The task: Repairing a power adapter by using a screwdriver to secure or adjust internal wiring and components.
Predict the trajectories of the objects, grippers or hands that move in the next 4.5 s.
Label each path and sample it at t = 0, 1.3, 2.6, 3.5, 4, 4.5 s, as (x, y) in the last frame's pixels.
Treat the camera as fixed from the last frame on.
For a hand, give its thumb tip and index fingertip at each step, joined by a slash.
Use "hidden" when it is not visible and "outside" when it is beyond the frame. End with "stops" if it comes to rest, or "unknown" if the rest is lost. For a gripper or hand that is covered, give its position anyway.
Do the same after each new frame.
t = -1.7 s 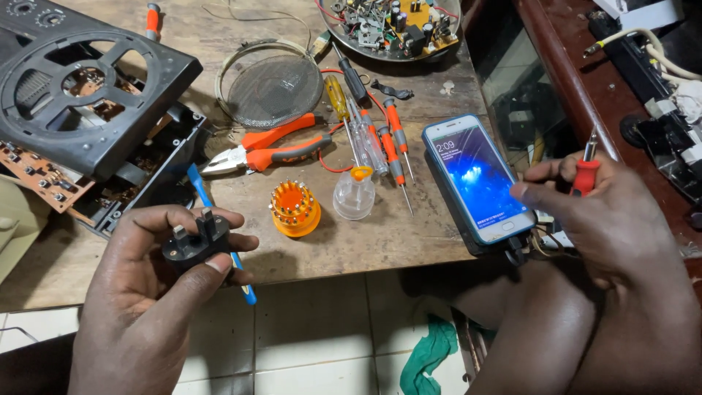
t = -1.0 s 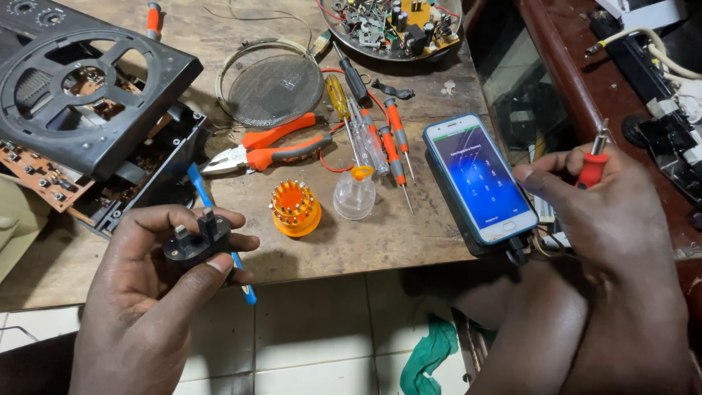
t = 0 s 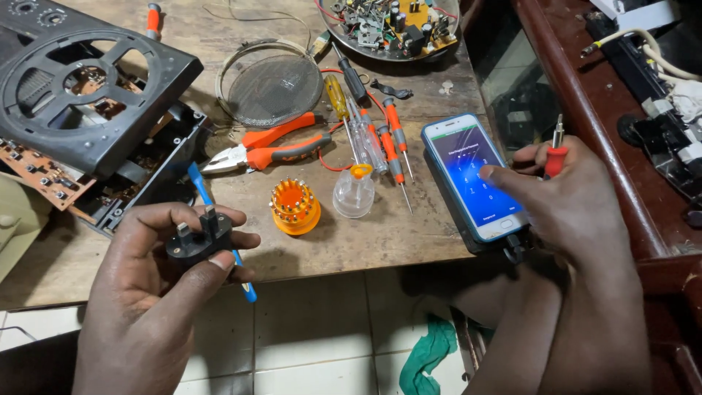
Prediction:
black three-pin power adapter: (200, 241) (204, 241) (205, 243) (212, 245) (218, 249) (233, 257)
thick red-handled bit screwdriver: (555, 159) (599, 160) (609, 160) (608, 161) (616, 167) (362, 252)
left hand: (224, 257)/(201, 228) (226, 253)/(201, 227) (228, 259)/(198, 242) (238, 265)/(211, 247) (250, 265)/(223, 252) (255, 275)/(250, 249)
right hand: (484, 170)/(521, 169) (532, 161)/(556, 156) (548, 167)/(582, 162) (549, 167)/(583, 165) (551, 157)/(590, 171) (284, 265)/(345, 281)

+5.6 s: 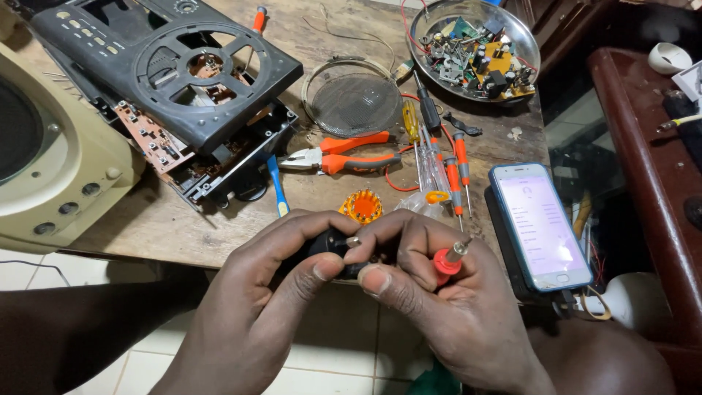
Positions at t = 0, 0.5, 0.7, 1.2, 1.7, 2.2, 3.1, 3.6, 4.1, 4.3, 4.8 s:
black three-pin power adapter: (324, 248) (328, 247) (327, 248) (326, 250) (328, 250) (332, 255) (300, 274) (303, 274) (308, 271) (294, 262) (268, 211)
thick red-handled bit screwdriver: (446, 262) (449, 258) (449, 260) (450, 258) (450, 256) (490, 257) (424, 272) (420, 274) (418, 272) (402, 261) (388, 252)
left hand: (337, 260)/(354, 227) (339, 257)/(355, 230) (340, 260)/(356, 233) (339, 259)/(361, 234) (338, 256)/(363, 232) (318, 239)/(349, 217) (268, 211)/(325, 246) (280, 221)/(328, 248) (291, 228)/(331, 249) (277, 206)/(323, 225) (298, 227)/(283, 161)
right hand: (369, 271)/(431, 292) (371, 274)/(431, 288) (370, 275)/(430, 291) (376, 276)/(430, 290) (380, 274)/(430, 288) (405, 261)/(458, 292) (343, 279)/(404, 294) (337, 285)/(398, 295) (336, 282)/(398, 293) (335, 273)/(380, 280) (357, 257)/(348, 213)

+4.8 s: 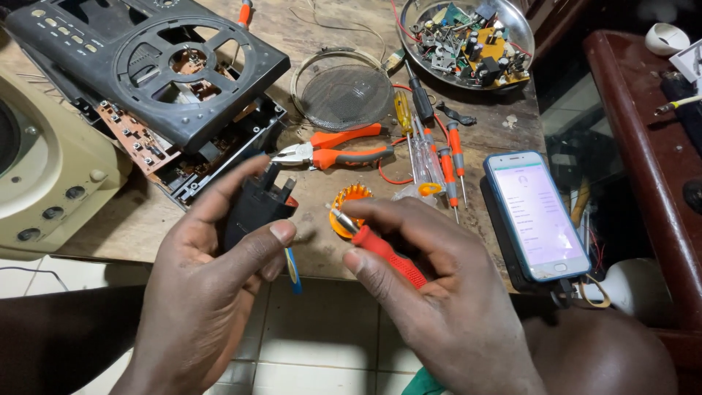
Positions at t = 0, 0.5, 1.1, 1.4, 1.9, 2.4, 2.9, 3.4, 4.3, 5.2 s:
black three-pin power adapter: (258, 211) (259, 204) (258, 220) (253, 226) (200, 245) (201, 237) (218, 241) (215, 239) (218, 235) (230, 231)
thick red-handled bit screwdriver: (382, 250) (391, 240) (353, 262) (364, 273) (288, 311) (232, 279) (245, 286) (245, 280) (303, 291) (318, 279)
left hand: (289, 227)/(271, 159) (271, 230)/(258, 175) (235, 197)/(252, 184) (229, 195)/(243, 183) (169, 165)/(179, 196) (167, 162)/(192, 202) (199, 168)/(199, 192) (189, 167)/(200, 200) (202, 172)/(193, 194) (233, 176)/(217, 195)
right hand: (349, 256)/(339, 211) (359, 246)/(361, 229) (320, 267)/(324, 250) (323, 265)/(314, 258) (258, 297)/(257, 323) (246, 294)/(246, 263) (257, 288)/(236, 315) (254, 296)/(255, 266) (267, 295)/(284, 288) (286, 273)/(278, 280)

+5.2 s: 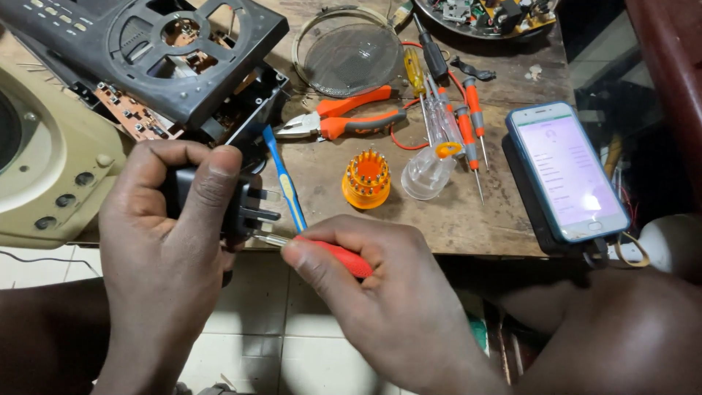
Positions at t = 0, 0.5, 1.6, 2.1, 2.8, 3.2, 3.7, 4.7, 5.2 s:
black three-pin power adapter: (230, 208) (228, 208) (238, 192) (251, 184) (264, 205) (264, 205) (263, 198) (272, 234) (281, 265)
thick red-handled bit screwdriver: (327, 255) (271, 246) (322, 231) (378, 206) (385, 203) (384, 204) (387, 205) (393, 230) (409, 228)
left hand: (226, 149)/(213, 171) (208, 144)/(213, 176) (217, 150)/(227, 158) (266, 190)/(234, 163) (253, 172)/(261, 157) (252, 173)/(263, 159) (257, 177)/(256, 168) (284, 215)/(289, 200) (309, 232)/(323, 233)
right hand: (291, 249)/(285, 258) (278, 258)/(270, 227) (317, 229)/(303, 208) (349, 210)/(361, 186) (358, 203)/(357, 184) (351, 206)/(353, 188) (358, 205)/(356, 189) (356, 222)/(365, 209) (349, 210)/(372, 219)

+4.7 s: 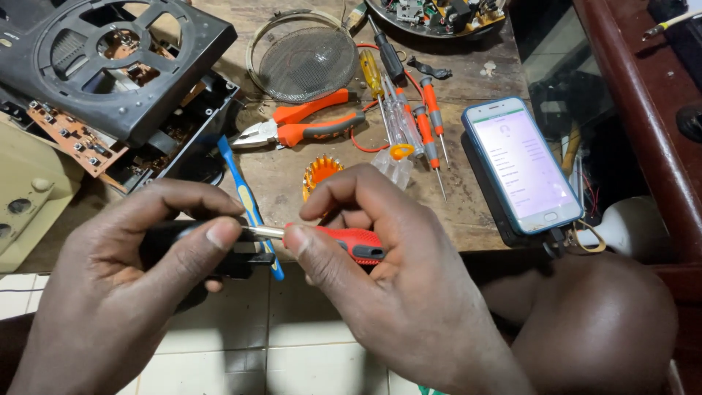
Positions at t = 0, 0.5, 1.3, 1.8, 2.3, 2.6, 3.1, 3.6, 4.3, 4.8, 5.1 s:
black three-pin power adapter: (219, 252) (226, 285) (223, 315) (240, 280) (234, 276) (238, 279) (198, 289) (221, 290) (228, 285) (229, 276) (228, 271)
thick red-handled bit screwdriver: (335, 241) (350, 238) (302, 262) (355, 240) (350, 237) (347, 243) (400, 203) (419, 189) (396, 206) stops
left hand: (230, 231)/(238, 214) (254, 248)/(272, 247) (255, 256)/(271, 282) (241, 224)/(280, 247) (229, 212)/(263, 240) (236, 215)/(275, 236) (206, 201)/(228, 244) (232, 217)/(238, 193) (236, 220)/(224, 211) (236, 208)/(205, 176) (229, 208)/(206, 178)
right hand: (294, 236)/(305, 221) (284, 224)/(313, 231) (308, 283)/(311, 291) (313, 254)/(321, 242) (309, 255)/(320, 235) (304, 258)/(315, 241) (364, 215)/(398, 179) (372, 188)/(379, 191) (348, 210)/(367, 217) (345, 216)/(362, 212) (344, 213)/(369, 211)

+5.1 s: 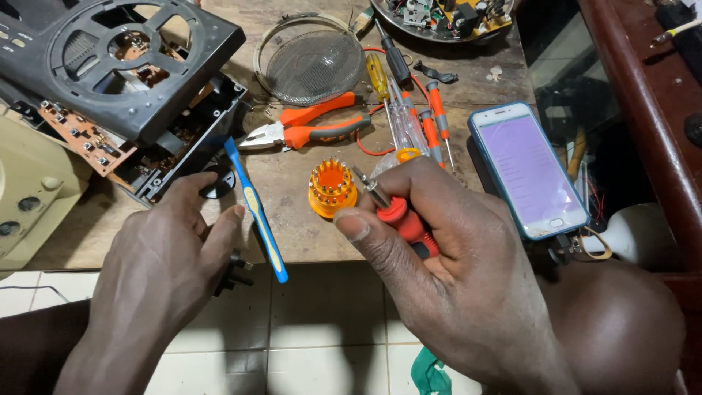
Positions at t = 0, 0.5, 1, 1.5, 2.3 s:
black three-pin power adapter: (230, 274) (223, 272) (217, 269) (219, 227) (244, 251)
thick red-handled bit screwdriver: (398, 216) (404, 218) (396, 222) (625, 141) (645, 141)
left hand: (233, 212)/(210, 181) (222, 213)/(214, 186) (229, 201)/(227, 193) (252, 251)/(248, 200) (236, 217)/(274, 197)
right hand: (348, 221)/(372, 219) (352, 223)/(375, 212) (348, 226)/(370, 224) (580, 120)/(589, 138) (606, 115)/(600, 143)

